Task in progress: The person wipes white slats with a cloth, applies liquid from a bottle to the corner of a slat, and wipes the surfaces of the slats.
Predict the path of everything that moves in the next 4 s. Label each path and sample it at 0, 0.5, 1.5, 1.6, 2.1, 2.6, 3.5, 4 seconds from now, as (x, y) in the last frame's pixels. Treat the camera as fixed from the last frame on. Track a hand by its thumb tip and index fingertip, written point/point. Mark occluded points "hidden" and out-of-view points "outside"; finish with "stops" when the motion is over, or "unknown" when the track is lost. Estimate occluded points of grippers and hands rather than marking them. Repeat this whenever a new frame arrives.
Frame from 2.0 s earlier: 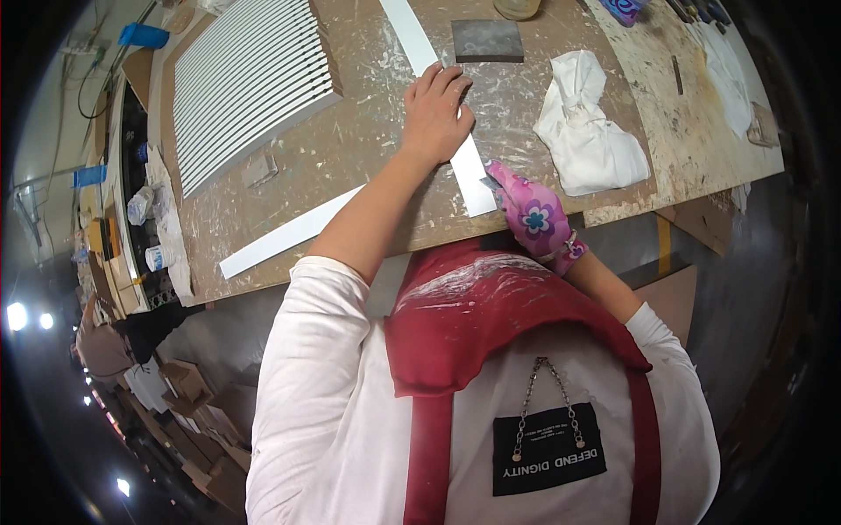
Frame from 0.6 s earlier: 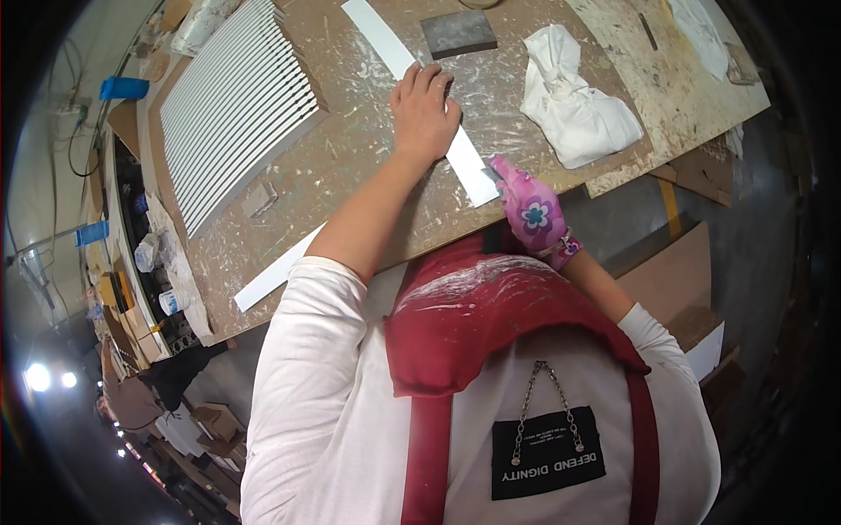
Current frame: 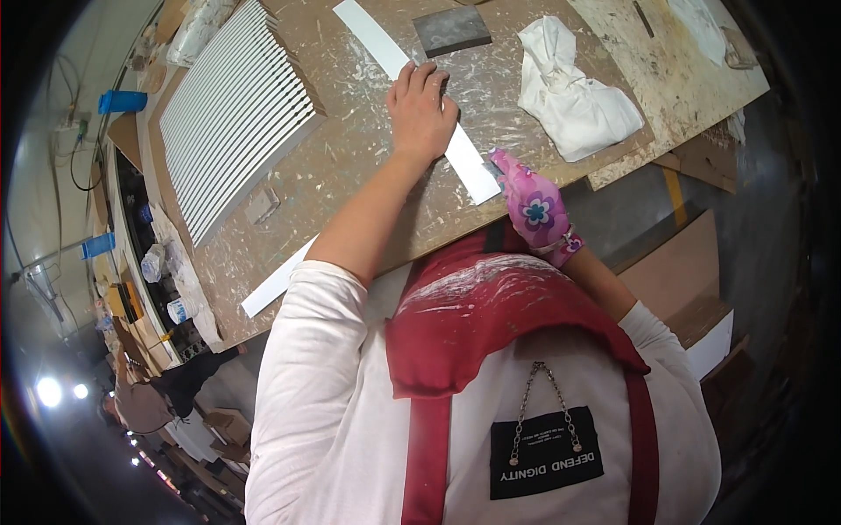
right hand: (501, 177)/(491, 165) (499, 179)/(490, 165) (500, 158)/(475, 150) (504, 167)/(473, 167) (499, 157)/(466, 163) (503, 161)/(469, 149) (510, 190)/(496, 159) (506, 193)/(499, 163)

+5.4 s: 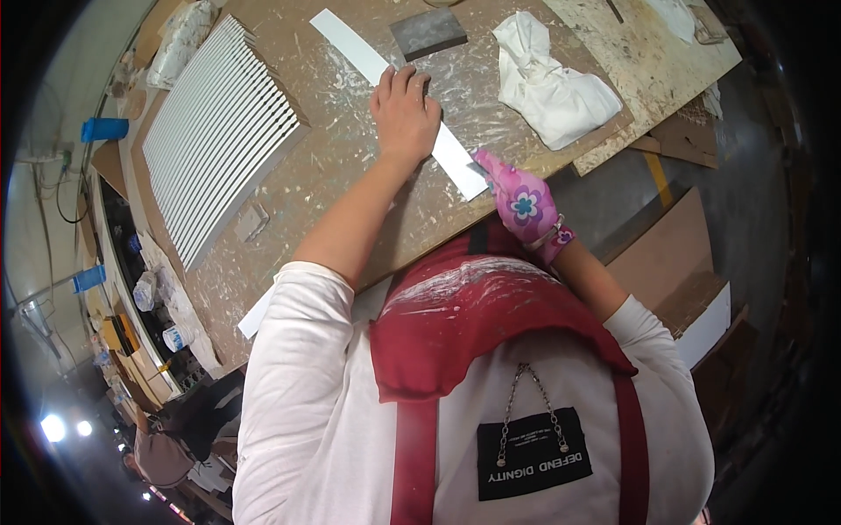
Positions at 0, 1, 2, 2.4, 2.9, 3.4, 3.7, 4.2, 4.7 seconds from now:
slim utility knife: (480, 171) (470, 167) (471, 168) (465, 172) (477, 195) (482, 194) (470, 142) (471, 157) (472, 153)
right hand: (500, 183)/(480, 154) (501, 165)/(457, 161) (489, 165)/(456, 165) (488, 164)/(449, 169) (492, 179)/(459, 185) (498, 187)/(465, 191) (493, 142)/(454, 137) (499, 146)/(458, 151) (499, 146)/(460, 151)

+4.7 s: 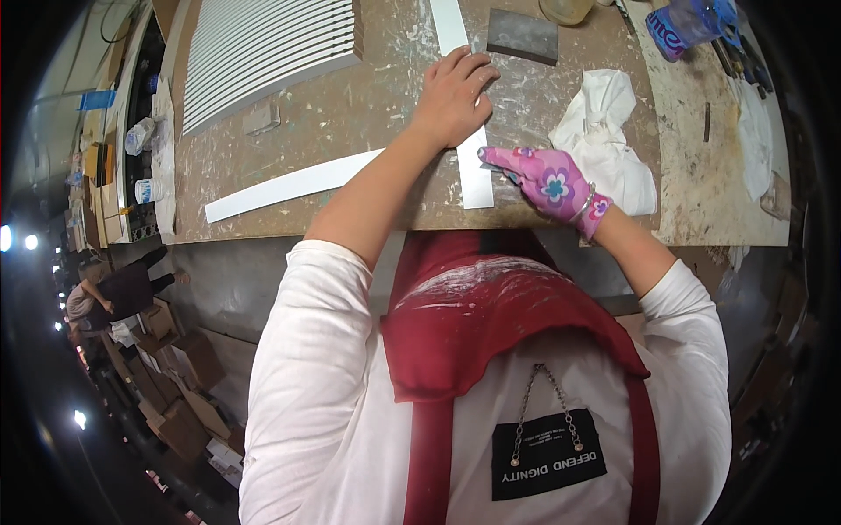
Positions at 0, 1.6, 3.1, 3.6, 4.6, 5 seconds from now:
white slat: (464, 87) (446, 78) (459, 81) (462, 82) (469, 66) (458, 78)
slim utility knife: (494, 168) (517, 141) (502, 179) (494, 201) (587, 81) (612, 46)
left hand: (483, 96)/(494, 73) (458, 99)/(455, 63) (476, 100)/(481, 71) (480, 101)/(483, 72) (495, 99)/(497, 73) (435, 109)/(468, 73)
right hand: (522, 176)/(485, 159) (530, 141)/(517, 121) (521, 187)/(493, 162) (509, 200)/(481, 190) (620, 62)/(613, 36) (577, 139)/(583, 96)

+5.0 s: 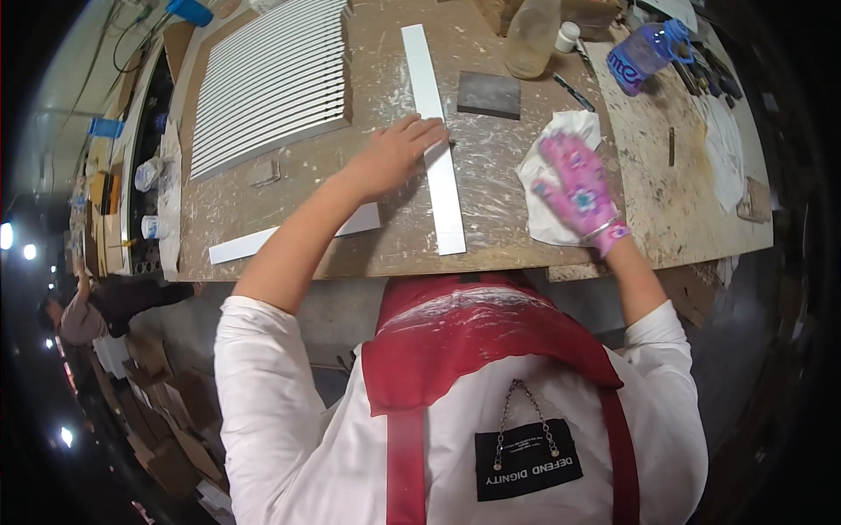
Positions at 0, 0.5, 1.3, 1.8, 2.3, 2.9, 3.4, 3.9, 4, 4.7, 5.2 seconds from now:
white slat: (435, 136) (461, 125) (338, 75) (319, 138) (331, 173) (295, 197) (272, 192) stops
white cloth: (559, 177) (570, 178) (564, 175) (564, 189) (562, 204) (552, 197) (534, 188) stops
small worn sanding block: (264, 172) (264, 172) (264, 172) (264, 172) (264, 172) (264, 172) (264, 172) (264, 172) (264, 172) (266, 166) (357, 184)
left hand: (415, 165)/(443, 132) (453, 134)/(478, 122) (275, 23)/outside (279, 82)/(329, 70) (305, 122)/(343, 132) (304, 151)/(322, 176) (314, 188)/(301, 169) (286, 217)/(283, 194) (271, 226)/(269, 209) (270, 177)/(266, 156) (329, 198)/(349, 165)
right hand: (542, 184)/(545, 144) (536, 182)/(538, 157) (546, 176)/(542, 158) (547, 189)/(541, 171) (560, 154)/(559, 128) (556, 179)/(550, 149) (525, 143)/(523, 107) (502, 139)/(507, 110) (560, 144)/(569, 122) (402, 147)/(392, 128) (385, 175)/(349, 181)

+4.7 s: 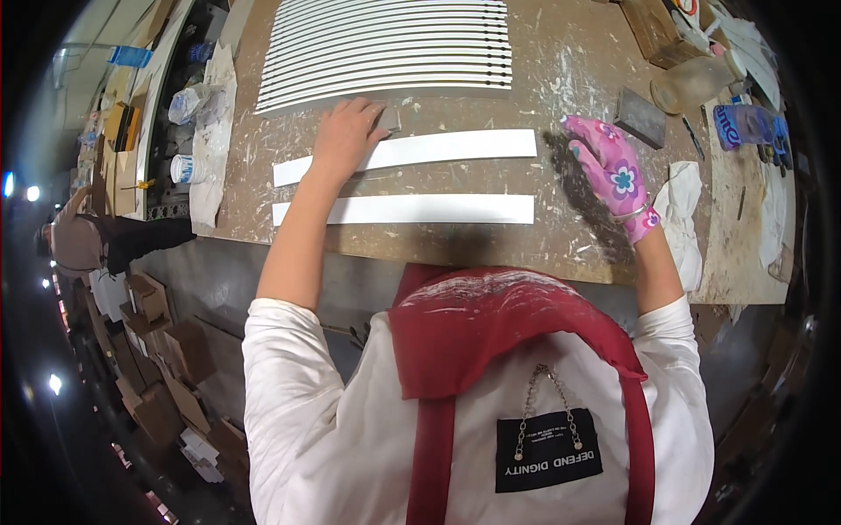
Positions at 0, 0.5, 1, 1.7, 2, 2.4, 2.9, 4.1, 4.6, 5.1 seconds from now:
white slat: (401, 151) (401, 151) (401, 155) (411, 154) (409, 155) (405, 155) (446, 143) (412, 159) stops
small worn sanding block: (384, 118) (550, 182) (579, 177) (547, 142) (563, 142) (568, 147) (257, 185) (566, 150) (582, 167) (605, 192)
left hand: (380, 132)/(378, 105) (525, 192)/(542, 157) (463, 162)/(466, 122) (463, 162)/(467, 132) (463, 161)/(465, 131) (456, 166)/(458, 128) (422, 160)/(423, 137) (398, 176)/(401, 144) (399, 172)/(403, 142) (394, 167)/(401, 145)
right hand: (577, 148)/(569, 124) (578, 181)/(527, 172) (591, 181)/(593, 165) (556, 143)/(565, 124) (564, 147)/(575, 128) (577, 155)/(581, 130) (276, 187)/(265, 181) (559, 160)/(568, 141) (590, 165)/(604, 148) (617, 199)/(622, 187)

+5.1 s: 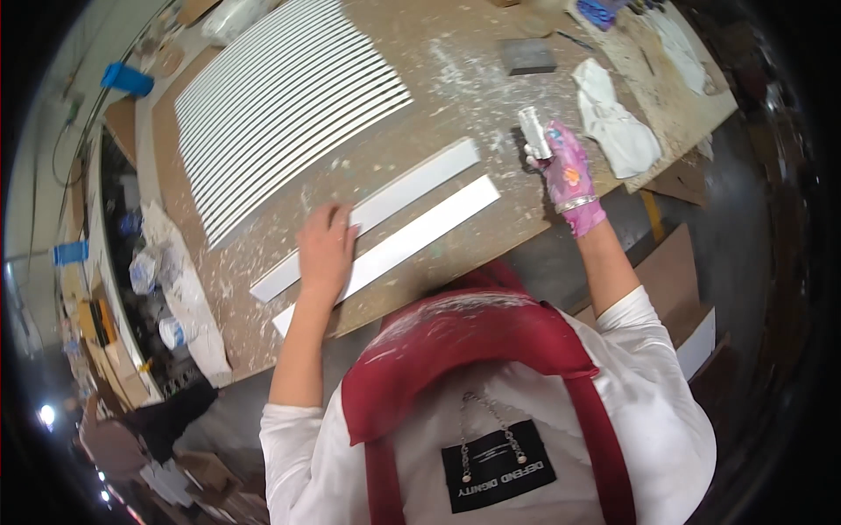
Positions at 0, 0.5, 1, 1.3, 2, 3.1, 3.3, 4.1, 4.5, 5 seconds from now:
white slat: (364, 218) (337, 219) (363, 209) (363, 209) (363, 209) (373, 185) (374, 197) (392, 225) (388, 252) (388, 254)
white cloth: (614, 121) (589, 103) (436, 62) (477, 116) (282, 227) (209, 286) stops
small worn sanding block: (534, 134) (594, 125) (608, 159) (554, 177) (406, 131) (498, 83) (503, 88) (497, 105) (509, 161) (537, 185)
left hand: (353, 228)/(347, 207) (409, 189)/(411, 162) (452, 96)/(439, 87) (483, 137)/(474, 125) (301, 245)/(278, 233) (357, 224)/(343, 208) (352, 236)/(339, 215) (390, 263)/(375, 239) stops
right hand: (547, 131)/(544, 120) (605, 117)/(592, 105) (626, 154)/(599, 137) (574, 183)/(553, 162) (416, 128)/(404, 116) (517, 105)/(499, 90) (522, 109)/(511, 91) (508, 129)/(497, 101) (515, 159)/(510, 147) (544, 192)/(540, 168)

